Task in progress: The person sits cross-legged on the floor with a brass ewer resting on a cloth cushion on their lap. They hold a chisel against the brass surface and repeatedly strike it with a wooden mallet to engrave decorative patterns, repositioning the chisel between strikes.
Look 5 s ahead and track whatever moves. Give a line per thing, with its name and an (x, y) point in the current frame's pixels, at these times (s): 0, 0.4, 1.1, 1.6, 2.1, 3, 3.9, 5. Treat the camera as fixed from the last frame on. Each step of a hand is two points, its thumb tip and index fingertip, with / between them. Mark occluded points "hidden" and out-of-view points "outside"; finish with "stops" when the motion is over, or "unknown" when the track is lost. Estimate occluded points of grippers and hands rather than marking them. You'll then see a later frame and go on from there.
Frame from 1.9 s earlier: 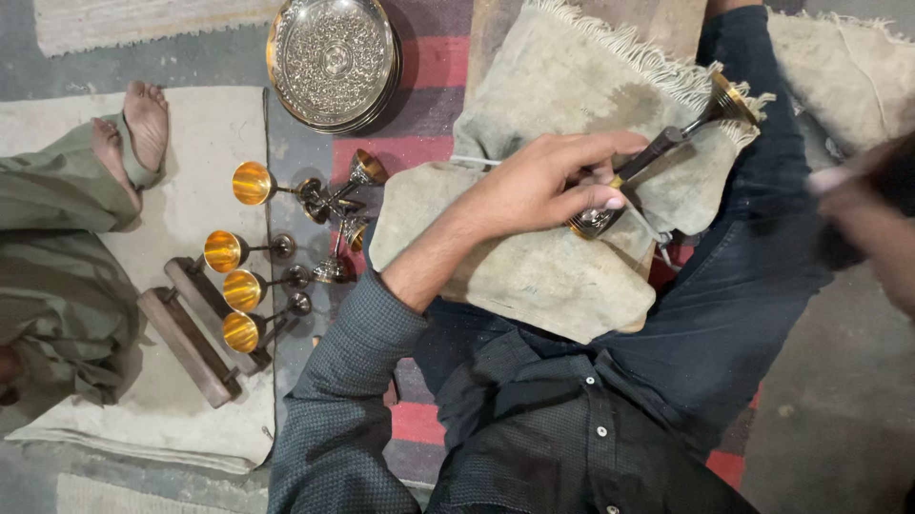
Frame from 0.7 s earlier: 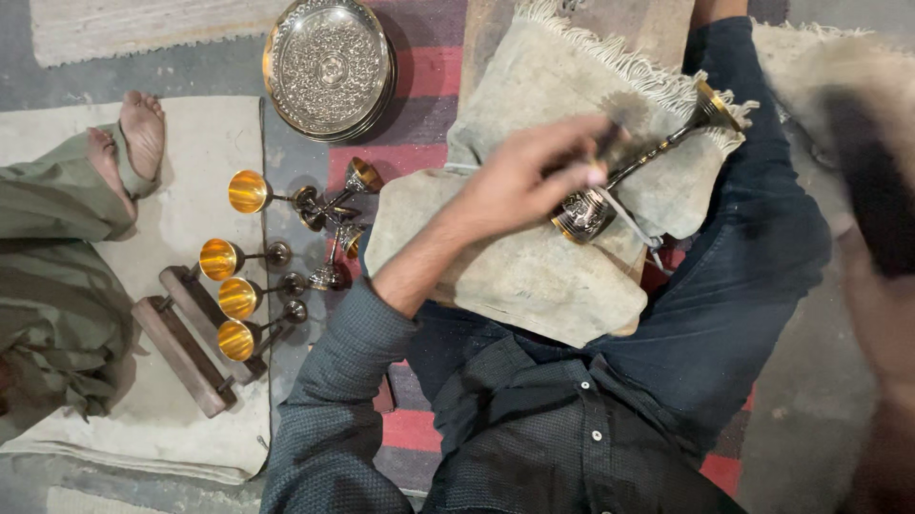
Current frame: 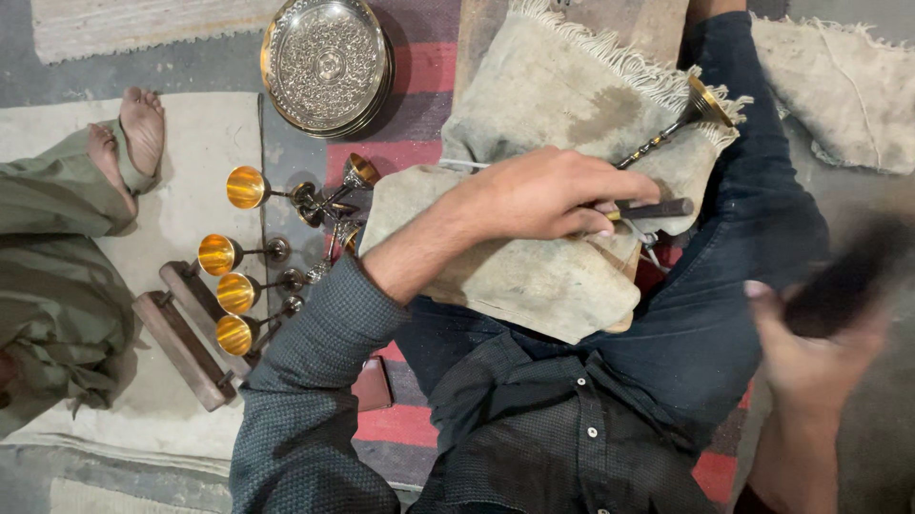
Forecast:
dark-handled engraving chisel: (646, 210) (652, 209) (659, 209) (663, 214) (663, 217) (667, 224) (602, 149) (614, 149)
wooden bar mallet: (846, 278) (836, 287) (761, 236) (842, 287) (761, 257) (842, 312) (837, 226) (847, 120)
left hand: (612, 234)/(658, 193) (618, 232)/(664, 191) (622, 231)/(674, 191) (620, 233)/(677, 198) (623, 238)/(682, 205) (623, 240)/(683, 213) (594, 181)/(619, 130) (591, 190)/(620, 134)
right hand: (751, 291)/(810, 284) (738, 275)/(801, 244) (751, 277)/(800, 258) (750, 282)/(801, 272) (740, 288)/(774, 281) (730, 292)/(791, 273) (743, 274)/(785, 249) (744, 211)/(787, 194)

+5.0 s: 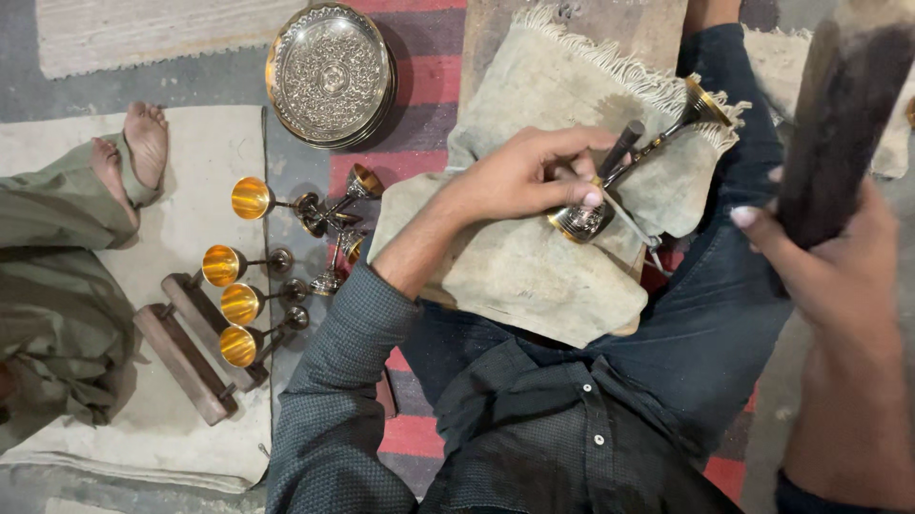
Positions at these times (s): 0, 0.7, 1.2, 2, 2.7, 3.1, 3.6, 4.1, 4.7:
dark-handled engraving chisel: (615, 156) (636, 174) (642, 177) (640, 179) (651, 165) (650, 170) (654, 171) stops
wooden bar mallet: (841, 126) (876, 195) (882, 192) (835, 163) (883, 202) (882, 206) (874, 230) (873, 245) (887, 214)
left hand: (594, 197)/(621, 141) (611, 216)/(644, 164) (616, 210)/(651, 161) (610, 202)/(649, 161) (623, 208)/(659, 152) (623, 210)/(662, 157) stops
right hand: (744, 215)/(785, 198) (805, 213)/(827, 224) (806, 203)/(827, 208) (813, 206)/(822, 213) (821, 259)/(876, 275) (816, 236)/(834, 243) (819, 216)/(830, 228) (851, 218)/(857, 239) (818, 239)/(838, 254)

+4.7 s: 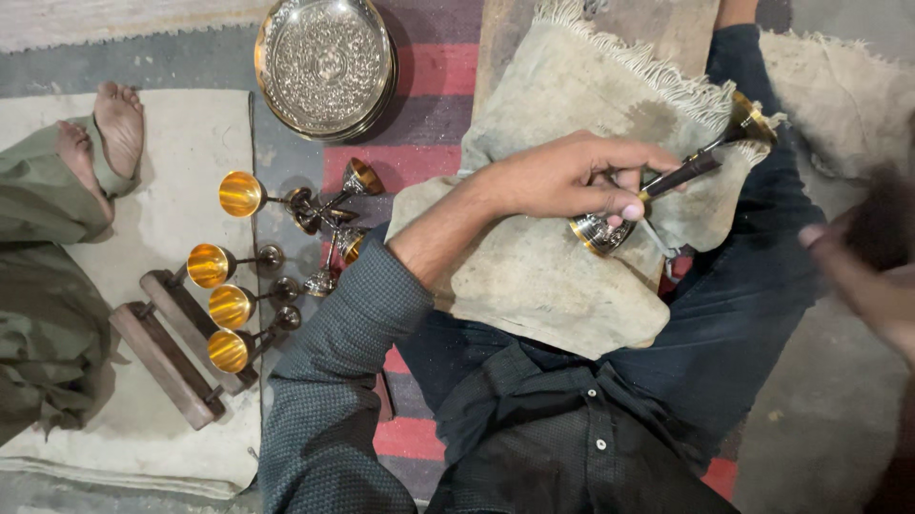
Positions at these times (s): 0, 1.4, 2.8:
wooden bar mallet: (884, 221) (783, 175) (804, 217)
right hand: (814, 243)/(833, 258) (793, 252)/(828, 216) (782, 279)/(844, 234)

